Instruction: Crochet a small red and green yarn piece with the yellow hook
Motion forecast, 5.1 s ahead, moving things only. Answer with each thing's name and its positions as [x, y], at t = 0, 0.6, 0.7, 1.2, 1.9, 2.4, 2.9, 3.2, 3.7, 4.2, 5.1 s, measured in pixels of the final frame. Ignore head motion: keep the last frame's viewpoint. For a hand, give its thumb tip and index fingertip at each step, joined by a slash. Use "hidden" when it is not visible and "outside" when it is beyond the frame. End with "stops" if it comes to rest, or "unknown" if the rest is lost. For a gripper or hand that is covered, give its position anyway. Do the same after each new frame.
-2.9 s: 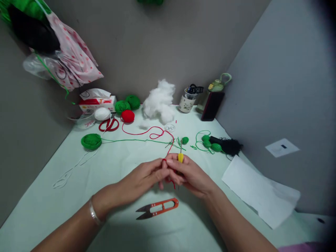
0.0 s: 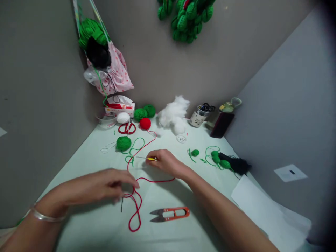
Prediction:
yellow crochet hook: [152, 159] [198, 146] [193, 149] [141, 154] [154, 149] [208, 152] [187, 169] [151, 158] [173, 152] [216, 168] [188, 174]
red yarn strand: [136, 183] [139, 205] [139, 205] [127, 179] [124, 185] [154, 163] [154, 162] [140, 160] [146, 166] [151, 159] [167, 168]
green yarn ball: [123, 143] [102, 131] [99, 133] stops
short green yarn scrap: [122, 203] [122, 203] [122, 203] [122, 203] [122, 203] [122, 203] [138, 172] hidden hidden hidden hidden
left hand: [126, 192]/[138, 190] [111, 132]/[112, 124] [119, 138]/[119, 133] [129, 149]/[127, 152] [128, 152]/[129, 150] [126, 149]/[128, 148] [140, 162]/[132, 166] [138, 154]/[136, 160] [129, 152]/[125, 160] unknown
right hand: [150, 162]/[148, 165] [198, 149]/[194, 147] [193, 150]/[188, 148] [138, 156]/[134, 151] [149, 154]/[146, 154] [204, 150]/[202, 151] [179, 173]/[178, 175] [138, 165]/[140, 160] [166, 151]/[165, 156] [208, 170]/[215, 177] [172, 178]/[170, 177]

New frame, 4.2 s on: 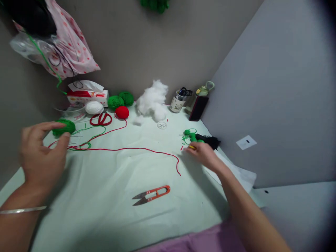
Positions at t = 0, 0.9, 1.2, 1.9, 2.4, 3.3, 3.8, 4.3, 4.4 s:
yellow crochet hook: [192, 148] [165, 156] [166, 151] [159, 158] [162, 154] [164, 153] [171, 152] [178, 163] [178, 165]
red yarn strand: [131, 148] [147, 154] [148, 157] [149, 159] [151, 156] [152, 156] [151, 160] [146, 156] [146, 156]
right hand: [186, 150]/[192, 155] [150, 162]/[148, 162] [152, 153]/[151, 157] [146, 166]/[150, 167] [149, 156]/[151, 160] [148, 155]/[152, 158] [165, 140]/[158, 153] [162, 160]/[157, 158] [161, 161]/[156, 158]

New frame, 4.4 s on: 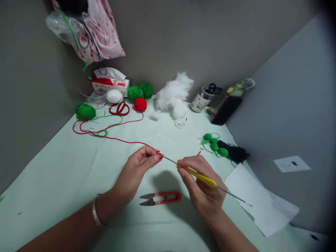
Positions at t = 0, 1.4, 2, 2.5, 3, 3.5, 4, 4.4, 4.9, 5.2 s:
yellow crochet hook: [202, 178] [195, 183] [200, 161] [196, 167] [203, 167] [214, 177] [215, 189] [190, 218] [214, 180] [215, 182]
red yarn strand: [160, 155] [165, 163] [165, 163] [171, 167] [177, 172] [183, 183] [169, 167] [167, 164] [168, 171] [169, 169]
left hand: [162, 154]/[157, 159] [168, 163]/[163, 168] [167, 161]/[164, 167] [173, 167]/[173, 170] [155, 158]/[150, 178] [165, 159]/[171, 183] [180, 171]/[177, 158] [181, 170]/[170, 149] [179, 175]/[175, 155] [176, 168]/[173, 155]
right hand: [179, 167]/[175, 163] [177, 173]/[166, 169] [189, 157]/[178, 161] [181, 165]/[173, 163] [189, 164]/[178, 163] [196, 175]/[183, 174] [189, 179]/[180, 175] [180, 184]/[171, 174] [191, 173]/[182, 173] [190, 176]/[183, 175]

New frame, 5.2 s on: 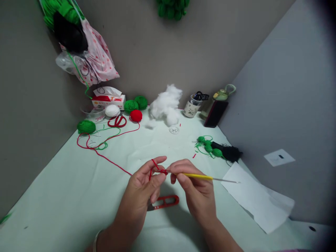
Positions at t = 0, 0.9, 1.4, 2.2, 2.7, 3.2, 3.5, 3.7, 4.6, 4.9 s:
yellow crochet hook: [197, 176] [194, 173] [191, 173] [191, 167] [187, 170] [164, 159] [161, 160] [160, 161] [158, 171] [158, 172]
red yarn strand: [160, 170] [160, 173] [157, 171] [155, 171] [154, 172] [136, 166] [134, 166] [132, 166] [145, 169] [137, 166]
left hand: [166, 168]/[165, 158] [167, 174]/[166, 162] [164, 169]/[162, 159] [159, 169]/[159, 166] [158, 170]/[155, 172] [139, 161]/[135, 163] [136, 160]/[131, 161] [135, 161]/[129, 161] [149, 168]/[148, 161] [141, 162]/[140, 161]
right hand: [178, 174]/[170, 173] [178, 173]/[170, 171] [174, 175]/[168, 172] [180, 168]/[175, 169] [175, 173]/[170, 171] [187, 157]/[181, 157] [182, 159]/[178, 159] [179, 160]/[177, 161] [161, 173]/[154, 178] [160, 174]/[156, 182]

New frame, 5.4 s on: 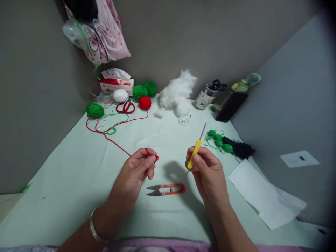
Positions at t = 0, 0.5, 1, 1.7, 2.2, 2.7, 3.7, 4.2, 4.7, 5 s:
yellow crochet hook: [195, 153] [199, 163] [200, 164] [199, 177] [205, 177] [211, 172] [207, 176] [215, 174] [206, 177] [208, 171]
red yarn strand: [155, 158] [160, 161] [161, 161] [166, 165] [167, 164] [169, 167] [171, 168] [166, 166] [171, 169] [175, 169]
left hand: [157, 154]/[155, 156] [163, 158]/[161, 160] [164, 159]/[161, 161] [171, 160]/[167, 163] [174, 165]/[169, 153] [173, 167]/[173, 153] [176, 170]/[176, 156] [172, 166]/[170, 154] [175, 170]/[175, 156] [176, 172]/[177, 161]
right hand: [191, 154]/[189, 153] [190, 161]/[196, 163] [191, 160]/[196, 162] [179, 171]/[174, 168] [181, 171]/[171, 168] [192, 168]/[185, 167] [186, 170]/[178, 169] [189, 171]/[180, 169] [189, 170]/[181, 169] [190, 166]/[182, 164]

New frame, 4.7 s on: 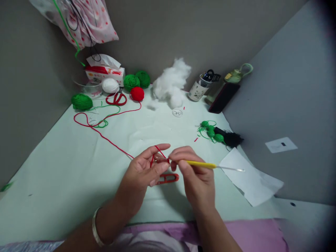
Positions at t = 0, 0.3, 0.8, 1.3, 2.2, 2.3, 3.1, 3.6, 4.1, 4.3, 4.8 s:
yellow crochet hook: [200, 165] [201, 159] [198, 155] [200, 154] [199, 158] [199, 158] [196, 157] stops
red yarn strand: [165, 159] [169, 160] [173, 160] [175, 159] [171, 157] [171, 158] stops
left hand: [169, 160]/[169, 147] [170, 162]/[171, 151] [172, 167]/[171, 154] [170, 172]/[171, 154] [174, 158]/[172, 145] [174, 158]/[171, 145] [170, 153]/[170, 145] [173, 156]/[169, 144] [171, 158]/[170, 146] [172, 157]/[169, 144] [171, 157]/[166, 145]
right hand: [183, 159]/[175, 159] [184, 156]/[176, 153] [185, 152]/[180, 151] [189, 150]/[183, 150] [183, 155]/[178, 154] [183, 155]/[177, 154] [182, 154]/[177, 153] [182, 154]/[176, 154] [181, 154]/[176, 153] stops

